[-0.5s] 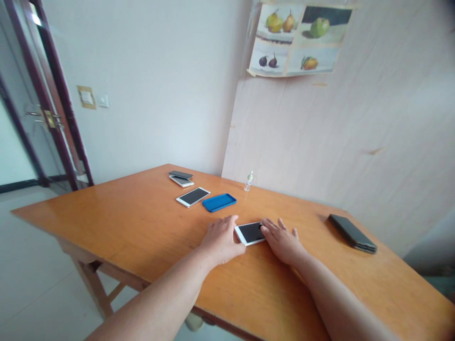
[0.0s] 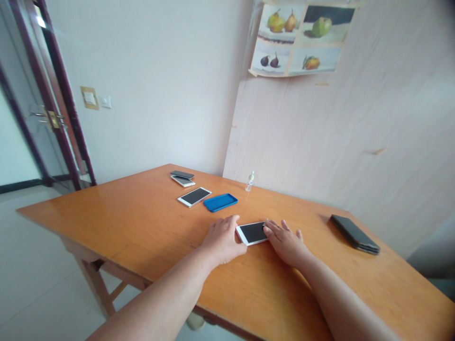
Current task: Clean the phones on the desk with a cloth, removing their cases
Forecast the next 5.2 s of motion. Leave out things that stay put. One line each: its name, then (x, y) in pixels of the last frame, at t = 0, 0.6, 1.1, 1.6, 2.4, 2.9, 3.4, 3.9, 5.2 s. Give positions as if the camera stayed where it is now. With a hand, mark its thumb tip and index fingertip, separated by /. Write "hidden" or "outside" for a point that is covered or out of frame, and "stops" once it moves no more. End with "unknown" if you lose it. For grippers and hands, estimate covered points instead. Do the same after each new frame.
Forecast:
right hand: (263, 230)/(261, 223) (260, 228)/(257, 222) (261, 228)/(258, 222) (260, 233)/(256, 225) (258, 246)/(256, 236) (266, 247)/(262, 242) (267, 237)/(264, 228) (263, 232)/(261, 224) (250, 249)/(243, 235)

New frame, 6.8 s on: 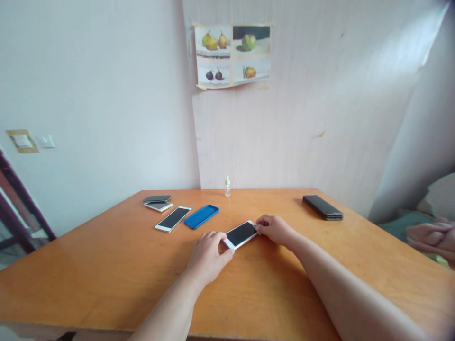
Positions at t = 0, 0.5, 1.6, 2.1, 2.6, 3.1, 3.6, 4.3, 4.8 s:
small grey cleaning cloth: (256, 226) (258, 219) (236, 226) (257, 214) (256, 218) (254, 217) (259, 219) (244, 226) (235, 231)
left hand: (230, 249)/(229, 242) (229, 237)/(230, 242) stops
right hand: (257, 229)/(255, 228) (257, 221)/(257, 225) (240, 226)/(234, 223) (258, 210)/(256, 219) (257, 213)/(262, 216) (255, 214)/(259, 216) (261, 212)/(263, 213) (247, 225)/(244, 228) (241, 229)/(236, 230)

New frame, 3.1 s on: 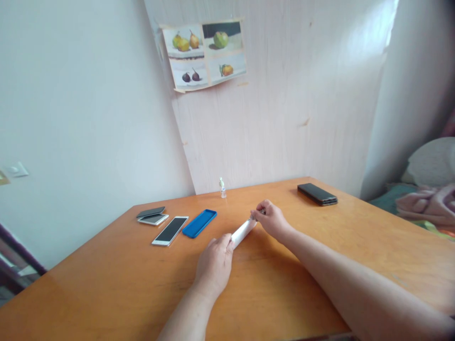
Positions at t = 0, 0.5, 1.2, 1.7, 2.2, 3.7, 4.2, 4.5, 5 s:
small grey cleaning cloth: (253, 216) (258, 217) (244, 226) (235, 233) (232, 235) (241, 227) (254, 215) (232, 235) (236, 231)
right hand: (253, 213)/(257, 214) (259, 209)/(261, 210) (247, 226)/(244, 229) (241, 230)/(236, 232) (238, 235)/(231, 235) (244, 230)/(236, 230) (256, 216)/(251, 217) (238, 236)/(233, 240) (241, 230)/(236, 234)

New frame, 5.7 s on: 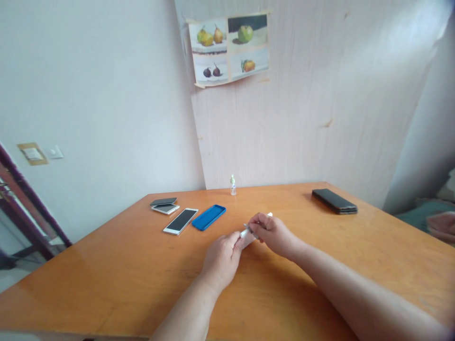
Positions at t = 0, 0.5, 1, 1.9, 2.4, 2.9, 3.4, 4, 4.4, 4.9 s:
small grey cleaning cloth: (248, 227) (252, 223) (257, 220) (248, 228) (242, 232) (244, 233) (258, 219) (256, 221) (265, 216) (258, 219)
right hand: (252, 225)/(253, 228) (255, 222)/(254, 224) (259, 219)/(257, 221) (252, 227)/(249, 230) (248, 231)/(245, 235) (249, 229)/(247, 234) (261, 219)/(259, 224) (259, 220)/(257, 224) (264, 214)/(263, 219) (259, 218)/(258, 223)

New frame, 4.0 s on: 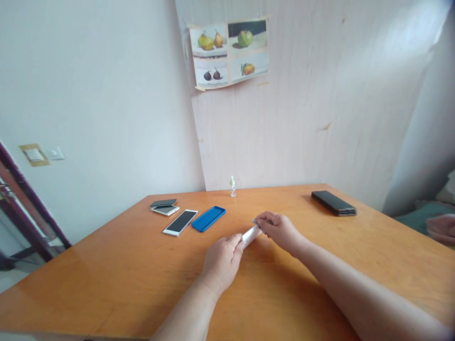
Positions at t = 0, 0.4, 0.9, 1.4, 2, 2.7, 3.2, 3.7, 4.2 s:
white smartphone: (252, 234) (254, 233) (252, 233) (250, 236) (249, 235) (253, 233) (251, 234) (252, 241) (251, 245)
small grey cleaning cloth: (256, 223) (265, 218) (258, 221) (248, 227) (250, 226) (264, 217) (264, 220) (261, 227) (262, 230)
left hand: (244, 243)/(245, 247) (244, 242)/(246, 246) (244, 242)/(245, 248) (244, 242)/(246, 246) (243, 242)/(245, 246) (242, 241)/(241, 250) (236, 239)/(237, 234) (235, 245)/(239, 240) (250, 255)/(241, 242)
right hand: (259, 222)/(256, 226) (264, 216)/(263, 221) (259, 220)/(257, 225) (252, 226)/(249, 232) (252, 225)/(250, 230) (263, 215)/(260, 218) (263, 217)/(262, 222) (264, 227)/(259, 226) (266, 229)/(260, 227)

